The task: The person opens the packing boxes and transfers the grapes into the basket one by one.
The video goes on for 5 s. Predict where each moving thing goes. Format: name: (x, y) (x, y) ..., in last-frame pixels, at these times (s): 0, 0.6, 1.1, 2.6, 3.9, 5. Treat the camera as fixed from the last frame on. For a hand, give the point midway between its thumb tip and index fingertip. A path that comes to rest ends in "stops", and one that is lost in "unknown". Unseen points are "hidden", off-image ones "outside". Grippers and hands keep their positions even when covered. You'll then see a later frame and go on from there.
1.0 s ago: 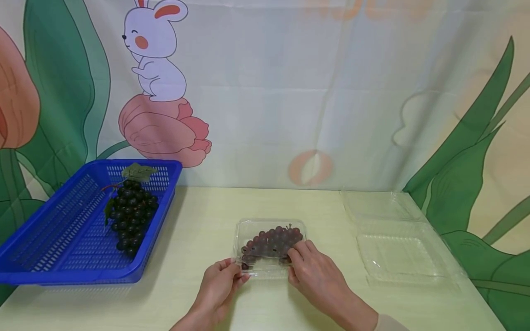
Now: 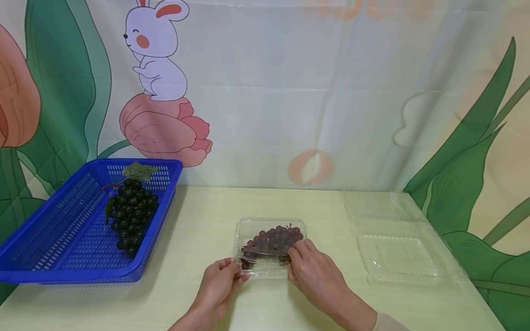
clear plastic clamshell box: (270, 246) (271, 246) (271, 246) (272, 244) (271, 241) (271, 235)
right hand: (285, 249) (286, 249) (286, 249) (289, 240) (286, 207) (284, 191)

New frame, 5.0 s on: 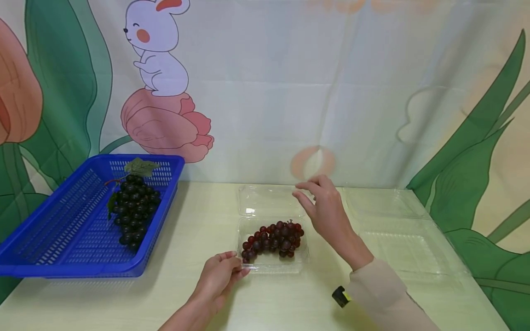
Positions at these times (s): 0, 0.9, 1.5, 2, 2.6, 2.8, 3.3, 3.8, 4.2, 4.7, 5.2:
right hand: (286, 188) (295, 180) (295, 178) (294, 185) (293, 194) (294, 196) (293, 200) (293, 204) stops

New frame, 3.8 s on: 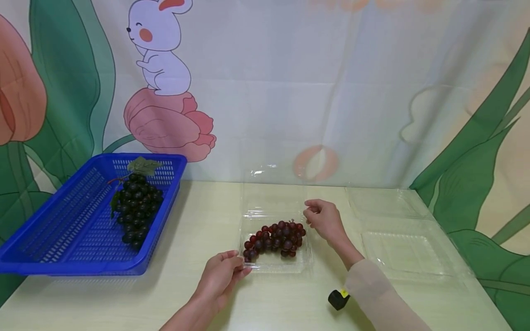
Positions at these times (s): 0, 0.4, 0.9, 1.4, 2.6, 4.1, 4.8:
right hand: (295, 204) (295, 205) (294, 206) (294, 208) (296, 215) (287, 220) (288, 216)

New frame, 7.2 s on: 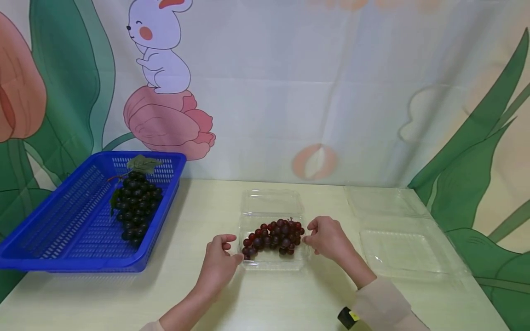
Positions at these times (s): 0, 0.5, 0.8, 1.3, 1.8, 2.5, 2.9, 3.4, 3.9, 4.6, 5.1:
left hand: (237, 237) (246, 235) (255, 226) (268, 214) (278, 210) (282, 209) (281, 210) (281, 213) (284, 216) (289, 215) (290, 218)

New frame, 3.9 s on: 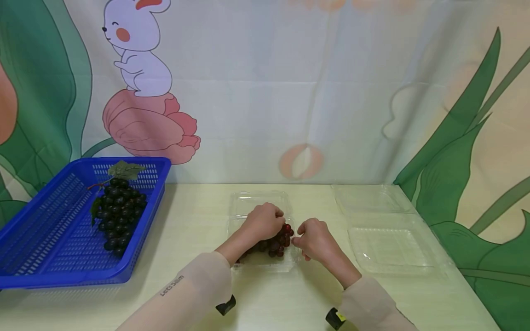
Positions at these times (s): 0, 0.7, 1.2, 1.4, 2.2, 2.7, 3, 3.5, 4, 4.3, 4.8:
bunch of red grapes: (268, 241) (268, 241) (268, 242) (268, 243) (268, 244) (268, 243) (267, 241) (273, 236) (272, 228) (269, 220) (258, 215)
left hand: (272, 218) (278, 217) (279, 219) (278, 220) (276, 219) (277, 217) (276, 215) (275, 207) (271, 196) (268, 189) (257, 180)

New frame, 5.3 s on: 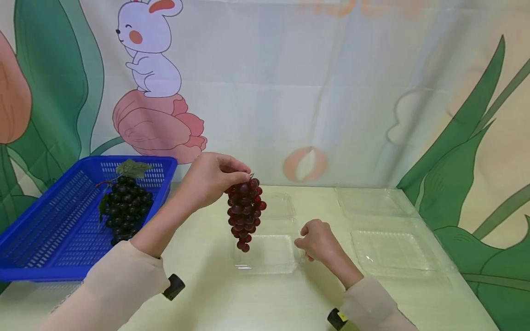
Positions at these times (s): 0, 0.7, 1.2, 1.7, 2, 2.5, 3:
bunch of red grapes: (245, 210) (215, 199) (190, 191) (162, 188) (143, 188) (121, 187) (109, 187)
left hand: (245, 176) (215, 165) (191, 155) (163, 150) (145, 149) (119, 148) (102, 147)

